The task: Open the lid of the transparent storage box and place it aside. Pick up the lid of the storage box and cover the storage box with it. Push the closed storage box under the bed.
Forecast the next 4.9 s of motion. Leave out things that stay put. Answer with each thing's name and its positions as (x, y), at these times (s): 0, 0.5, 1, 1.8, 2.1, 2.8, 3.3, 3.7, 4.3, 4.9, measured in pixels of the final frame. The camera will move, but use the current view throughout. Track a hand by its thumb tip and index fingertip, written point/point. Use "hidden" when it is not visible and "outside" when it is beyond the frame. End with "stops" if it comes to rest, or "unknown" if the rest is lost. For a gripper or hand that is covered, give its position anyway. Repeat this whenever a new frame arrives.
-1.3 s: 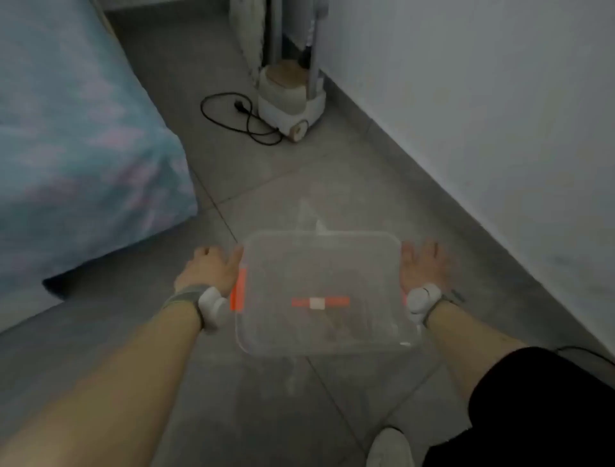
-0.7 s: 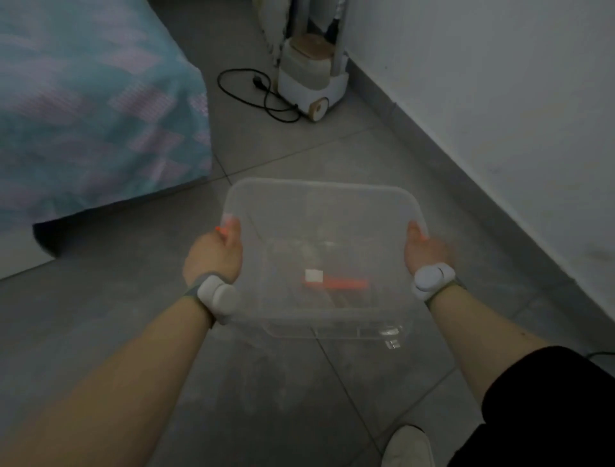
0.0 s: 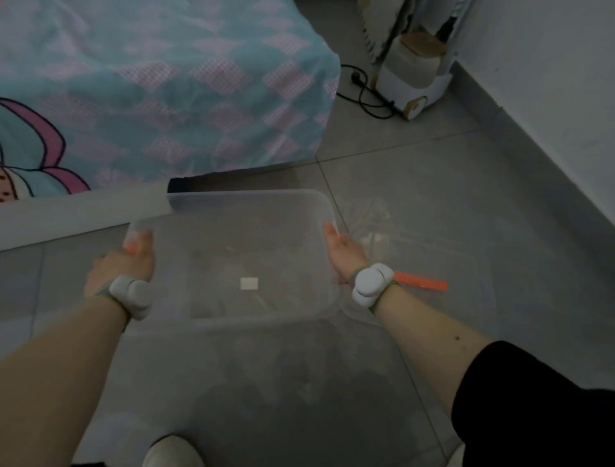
transparent storage box with orange latches: (235, 265) (237, 266) (237, 266) (237, 266) (237, 266) (237, 266) (255, 263) (309, 262) stops
transparent lid with orange handle: (415, 283) (415, 283) (413, 283) (454, 133) (329, 110) (236, 243) (252, 255) (312, 254) stops
left hand: (138, 239)/(124, 265) (320, 197)/(297, 180) (371, 264)/(338, 250) (357, 106)/(344, 107) (130, 71)/(186, 107) (146, 243)/(129, 238) (156, 261)/(147, 269) (222, 249)/(207, 258) (227, 246)/(222, 264) (230, 241)/(213, 270)
right hand: (325, 224)/(331, 244) (426, 231)/(422, 248) (488, 295)/(488, 309) (576, 176)/(534, 179) (466, 128)/(450, 132) (314, 225)/(322, 198) (339, 244)/(338, 218) (398, 245)/(415, 231) (397, 238)/(399, 258) (400, 236)/(401, 258)

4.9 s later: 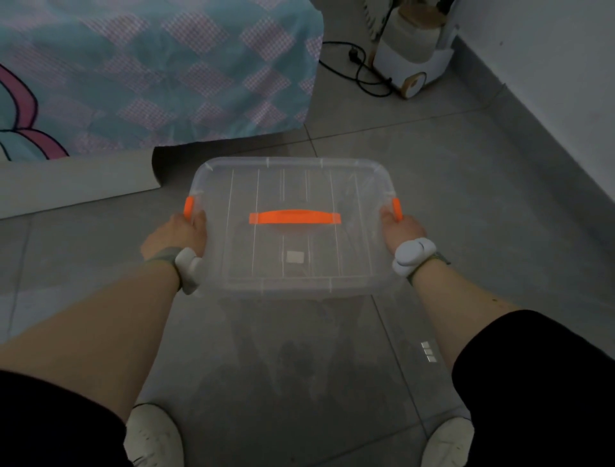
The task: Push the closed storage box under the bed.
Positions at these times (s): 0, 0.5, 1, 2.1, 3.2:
transparent storage box with orange latches: (295, 236) (318, 230) (398, 190) (362, 102) hidden
transparent lid with orange handle: (295, 224) (328, 218) (419, 170) (350, 71) hidden
left hand: (204, 205)/(189, 237) (242, 208)/(223, 238) (341, 173)/(332, 186) (300, 126)/(293, 108) (224, 134)/(218, 131)
right hand: (384, 206)/(386, 231) (419, 214)/(419, 231) (490, 209)/(492, 223) (349, 103)/(362, 106) (235, 112)/(236, 104)

